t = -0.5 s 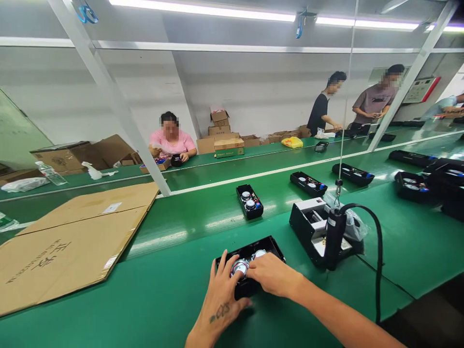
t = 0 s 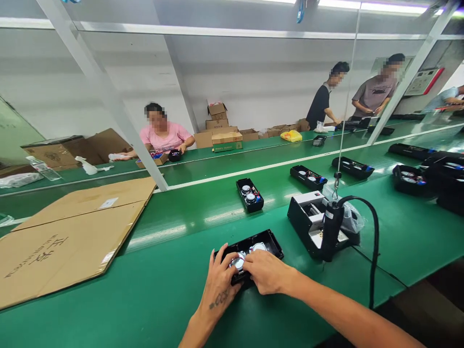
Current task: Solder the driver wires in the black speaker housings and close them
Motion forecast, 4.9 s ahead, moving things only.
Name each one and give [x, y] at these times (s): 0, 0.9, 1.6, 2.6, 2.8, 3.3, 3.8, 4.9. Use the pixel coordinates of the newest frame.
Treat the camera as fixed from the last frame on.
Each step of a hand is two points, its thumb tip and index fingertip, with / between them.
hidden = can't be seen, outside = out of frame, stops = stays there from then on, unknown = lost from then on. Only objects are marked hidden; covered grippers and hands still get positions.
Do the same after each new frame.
black speaker housing with two drivers: [249, 258] [244, 248] [246, 249] [243, 248] [243, 248] [248, 257] [252, 253] [254, 251]
black corded electric screwdriver: [331, 230] [331, 230] [331, 230] [331, 230] [331, 230] [326, 225] [392, 223] [273, 240]
left hand: [234, 280]/[243, 270] [236, 261]/[227, 257] [236, 262]/[229, 256] [236, 259]/[231, 257] [236, 261]/[232, 259] [236, 270]/[238, 273] [243, 263]/[245, 265] [254, 267]/[259, 262]
right hand: [254, 278]/[246, 273] [244, 257]/[236, 249] [239, 263]/[235, 251] [237, 260]/[235, 253] [238, 264]/[234, 253] [318, 224]/[321, 220] [358, 212]/[364, 213] [251, 243]/[256, 238]

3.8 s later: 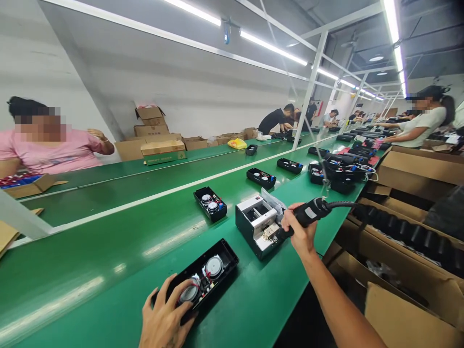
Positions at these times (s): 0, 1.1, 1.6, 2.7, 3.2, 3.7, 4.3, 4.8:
black corded electric screwdriver: [304, 216] [209, 269] [199, 282] [270, 243] [249, 251] [244, 251] [268, 248] [269, 251]
left hand: [187, 306]/[190, 307] [201, 304]/[207, 295] [197, 301]/[205, 283] [199, 299]/[212, 282] [205, 295]/[213, 289] [206, 294]/[213, 288] [212, 285]/[217, 282] unknown
right hand: [284, 212]/[288, 211] [181, 284]/[189, 274] [167, 305]/[183, 293] [257, 250]/[257, 234] [227, 258]/[232, 253] [224, 255]/[230, 252] [257, 243]/[256, 244] [260, 244]/[257, 245]

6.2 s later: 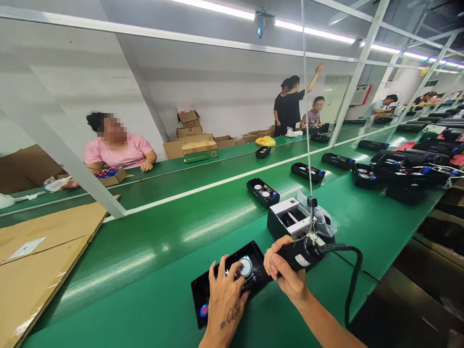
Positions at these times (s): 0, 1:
black corded electric screwdriver: [296, 256] [268, 265]
right hand: [276, 256]/[276, 254] [241, 271]/[249, 267]

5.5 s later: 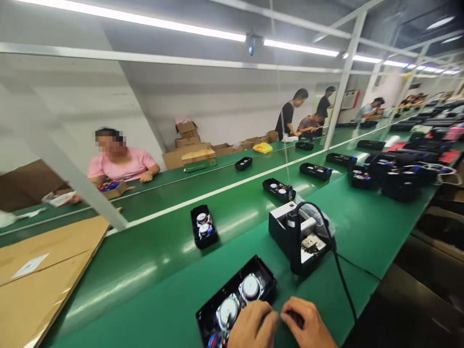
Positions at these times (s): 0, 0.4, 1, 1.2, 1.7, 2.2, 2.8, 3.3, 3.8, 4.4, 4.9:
black speaker housing with two drivers: [236, 303] [236, 303] [236, 308] [236, 307] [236, 305] [240, 302] [239, 305] [237, 307] [236, 304] [229, 292] [231, 293]
small green circuit board: hidden hidden [236, 302] [243, 285] [237, 314] hidden hidden hidden hidden hidden hidden
right hand: [282, 314]/[283, 325] outside/[237, 334] [246, 302]/[236, 301] [247, 291]/[239, 278] [242, 305]/[235, 311] [247, 319]/[247, 324] [253, 315]/[238, 327] [255, 283]/[247, 290] [258, 302]/[255, 314] [230, 301]/[225, 287] [231, 305]/[225, 292]

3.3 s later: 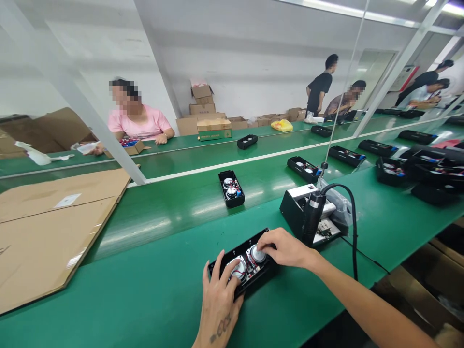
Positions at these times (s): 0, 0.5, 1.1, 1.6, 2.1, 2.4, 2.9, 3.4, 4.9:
black speaker housing with two drivers: [244, 266] [243, 264] [239, 252] [240, 254] [240, 253] [241, 252] [242, 252] [243, 253] [247, 264]
black corded electric screwdriver: [312, 220] [312, 220] [312, 220] [312, 220] [312, 220] [312, 220] [312, 220] [312, 220] [399, 217]
left hand: [236, 288]/[240, 286] [235, 287]/[240, 283] [235, 260]/[223, 254] [236, 262]/[223, 256] [236, 264]/[222, 257] [236, 263]/[221, 258] [235, 264]/[223, 259] [237, 265]/[223, 260] [236, 278]/[236, 279]
right hand: [263, 250]/[255, 254] [264, 265]/[259, 274] [239, 260]/[234, 248] [239, 263]/[233, 252] [237, 266]/[234, 253] [235, 269]/[230, 255] [236, 265]/[231, 255] [237, 266]/[233, 257] [361, 206]/[366, 204]

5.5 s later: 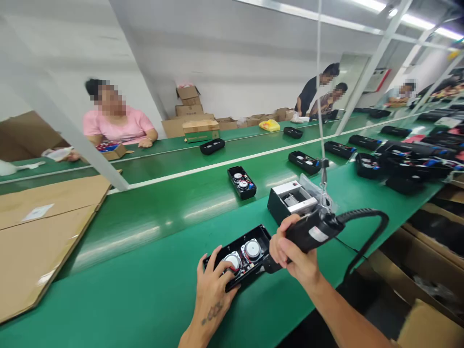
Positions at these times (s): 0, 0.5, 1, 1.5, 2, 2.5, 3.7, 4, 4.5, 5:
black speaker housing with two drivers: [240, 259] [236, 262] [236, 262] [236, 262] [236, 262] [236, 262] [234, 263] [236, 259] [240, 250] [243, 250]
black corded electric screwdriver: [308, 235] [255, 248] [253, 250] [254, 250] [254, 248] [250, 247] [246, 243] [241, 257] [292, 227] [309, 231]
left hand: [234, 278]/[234, 280] [236, 279]/[239, 274] [235, 278]/[239, 274] [237, 278]/[239, 273] [238, 279]/[240, 274] [238, 279]/[240, 274] [237, 279]/[242, 275] [234, 276]/[242, 261] [233, 271]/[227, 267] [231, 274]/[225, 268]
right hand: [281, 238]/[284, 232] [228, 260]/[235, 249] [226, 263]/[234, 252] [229, 261]/[236, 251] [229, 261]/[236, 250] [225, 260]/[231, 252] [224, 254]/[231, 247] [211, 278]/[230, 271] [266, 224]/[274, 220] [292, 230]/[295, 223]

